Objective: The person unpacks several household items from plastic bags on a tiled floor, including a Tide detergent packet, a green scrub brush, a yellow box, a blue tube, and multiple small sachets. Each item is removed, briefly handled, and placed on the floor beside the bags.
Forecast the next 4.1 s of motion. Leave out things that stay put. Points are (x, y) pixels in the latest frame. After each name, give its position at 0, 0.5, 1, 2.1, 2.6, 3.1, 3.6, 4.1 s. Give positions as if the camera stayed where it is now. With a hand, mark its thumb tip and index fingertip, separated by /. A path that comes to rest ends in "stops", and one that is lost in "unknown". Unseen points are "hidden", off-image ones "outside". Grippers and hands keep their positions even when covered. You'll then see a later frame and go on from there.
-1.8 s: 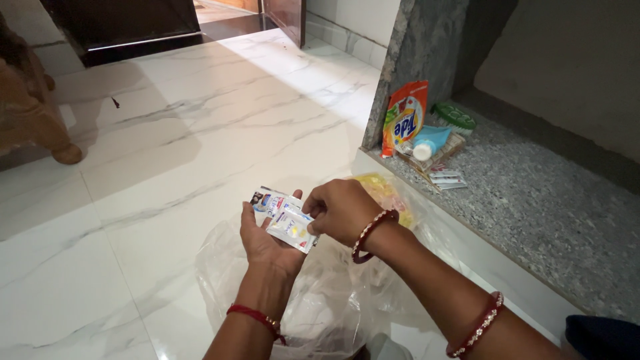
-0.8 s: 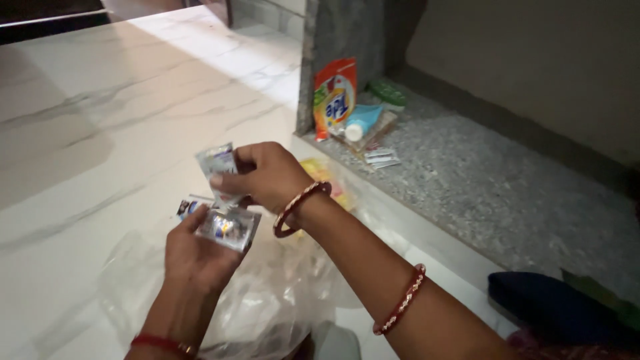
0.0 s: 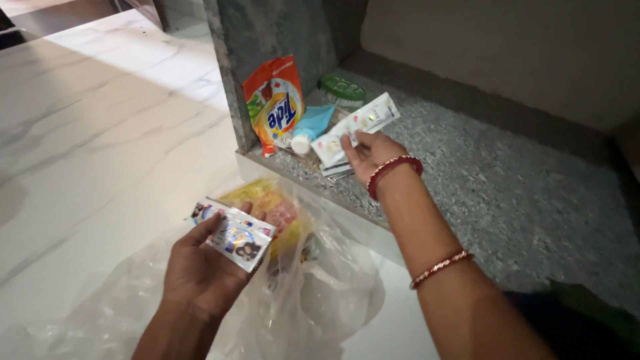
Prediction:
short white sachet strip: (356, 128) (345, 153) (303, 197) (303, 197) (303, 197) (303, 197) hidden hidden
Clinic Plus sachet strip: (234, 232) (293, 191) (232, 208) outside outside (151, 257) (338, 170) (339, 140)
Clinic Plus sachet strip: hidden hidden hidden (63, 334) (75, 327) (134, 301) (274, 191) (302, 151)
left hand: (216, 219)/(240, 207) (274, 172)/(291, 169) (202, 175)/(236, 167) (21, 306)/(87, 281) (39, 299)/(95, 276) (128, 288)/(153, 272) (272, 187)/(280, 180) (296, 149)/(297, 144)
right hand: (360, 135)/(357, 130) (354, 147)/(354, 149) (272, 166)/(265, 152) (53, 322)/(47, 258) (99, 330)/(32, 299) (185, 254)/(158, 212) (341, 170)/(341, 150) (324, 138)/(329, 136)

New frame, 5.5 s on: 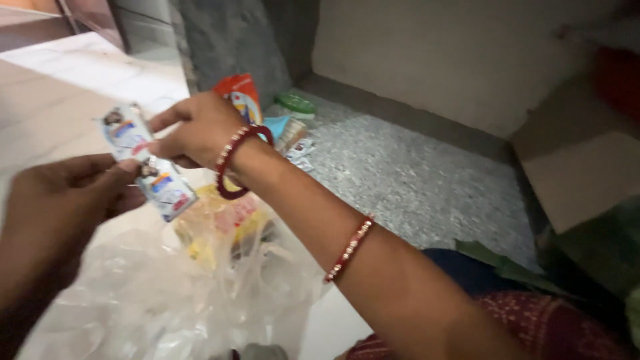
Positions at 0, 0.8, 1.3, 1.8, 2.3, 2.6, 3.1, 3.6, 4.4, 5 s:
Clinic Plus sachet strip: (148, 163) (131, 158) (184, 165) (291, 153) (289, 162) stops
empty translucent plastic bag: (150, 300) (150, 300) (150, 300) (150, 300) (150, 300) (150, 300) (150, 300) (150, 300) (85, 234) (122, 222)
left hand: (124, 167)/(129, 171) (154, 191)/(149, 176) (197, 205)/(177, 181) (261, 168)/(256, 163) (270, 133)/(268, 129) (237, 132)/(226, 125) (182, 161)/(170, 150) (152, 242)/(142, 212) (67, 169)/(57, 161) (94, 185)/(96, 187)
right hand: (150, 148)/(153, 129) (119, 148)/(138, 138) (182, 172)/(183, 166) (297, 150)/(297, 152) (283, 125)/(276, 112) (273, 133)/(255, 117) (214, 160)/(200, 140) (207, 217)/(194, 205) (114, 229)/(119, 190) (130, 220)/(124, 143)

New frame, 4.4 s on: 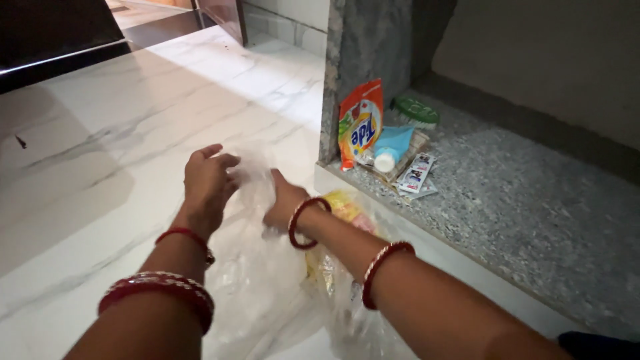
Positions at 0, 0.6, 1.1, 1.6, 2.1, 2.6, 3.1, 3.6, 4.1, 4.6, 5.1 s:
empty translucent plastic bag: (250, 230) (271, 214) (264, 195) (249, 215) (281, 211) (256, 173) (296, 163) (232, 191) (261, 194) (289, 229) (288, 240)
clear plastic bag with yellow packs: (345, 250) (345, 250) (345, 250) (328, 252) (348, 231) (339, 243) (339, 243) (328, 242) (333, 234) (347, 233) (334, 219)
left hand: (234, 156)/(222, 145) (244, 169)/(243, 170) (262, 148)/(216, 116) (237, 196)/(236, 189) (274, 205)/(261, 197) (246, 172)/(226, 169) (301, 179)/(262, 129) (242, 210)/(212, 198) (262, 216)/(238, 174) (298, 240)/(299, 213) (292, 223)/(294, 211)
right hand: (261, 219)/(265, 178) (282, 217)/(282, 134) (283, 167)/(294, 162) (296, 246)/(291, 187) (302, 222)/(305, 185) (278, 228)/(270, 154) (302, 170)/(311, 149) (305, 231)/(299, 187) (316, 215)/(305, 196) (341, 201)/(336, 179) (325, 178)/(324, 154)

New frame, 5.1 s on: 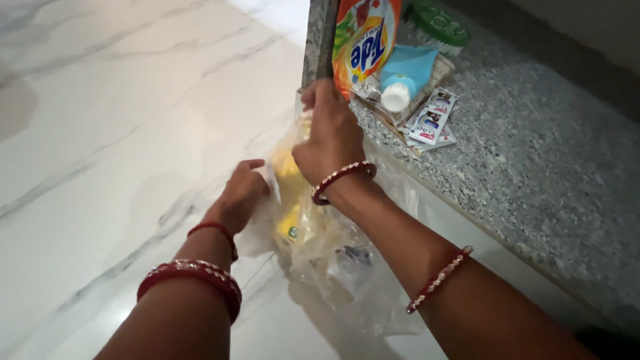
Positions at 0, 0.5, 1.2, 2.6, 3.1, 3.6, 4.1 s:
empty translucent plastic bag: (255, 220) (245, 223) (279, 260) stops
clear plastic bag with yellow packs: (322, 215) (315, 218) (348, 241) (350, 217) (338, 221) (348, 228) (350, 233)
long white Dove sachet strip: hidden hidden hidden (361, 240) (361, 240) (361, 240) (380, 251)
left hand: (263, 187)/(267, 169) (242, 173)/(246, 160) (338, 259)/(369, 247) (292, 167)/(304, 127) (308, 260)/(342, 194) (323, 275)/(342, 239) (342, 226)/(341, 198)
right hand: (310, 138)/(311, 101) (273, 165)/(259, 138) (381, 197)/(375, 194) (342, 177)/(334, 169) (342, 266)/(347, 213) (339, 210)/(349, 195) (338, 196)/(332, 189)

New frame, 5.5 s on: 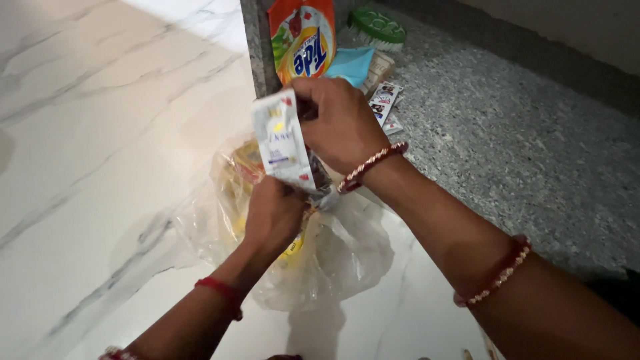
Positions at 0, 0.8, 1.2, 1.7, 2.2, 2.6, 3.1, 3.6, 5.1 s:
clear plastic bag with yellow packs: (285, 220) (281, 239) stops
long white Dove sachet strip: (285, 143) (281, 133) (284, 160) (290, 178) (256, 139) (274, 167) (265, 173) (256, 149) (255, 155)
left hand: (303, 191)/(310, 182) (265, 105)/(289, 131) (287, 121)/(304, 136) (261, 97)/(297, 129) (195, 60)/(202, 63) (289, 146)/(297, 152) (281, 148)/(288, 153) (249, 133)/(212, 71) (268, 147)/(290, 182)
right hand: (281, 129)/(280, 109) (284, 148)/(279, 141) (247, 95)/(248, 118) (271, 108)/(267, 121) (265, 175)/(260, 176) (260, 78)/(260, 119) (264, 155)/(257, 145) (276, 140)/(284, 63) (272, 138)/(293, 125)

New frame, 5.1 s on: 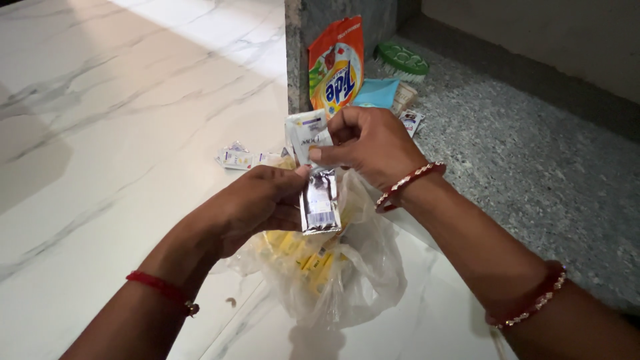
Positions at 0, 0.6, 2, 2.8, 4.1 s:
long white Dove sachet strip: (313, 170) (294, 180) (311, 178) (308, 146) (293, 160)
left hand: (309, 164)/(325, 197) (287, 148)/(298, 164) (309, 152)/(317, 168) (290, 132)/(319, 166) (287, 146)/(305, 149)
right hand: (312, 156)/(330, 146) (303, 158)/(296, 169) (306, 142)/(304, 135) (307, 137)/(311, 119) (319, 139)/(299, 121)

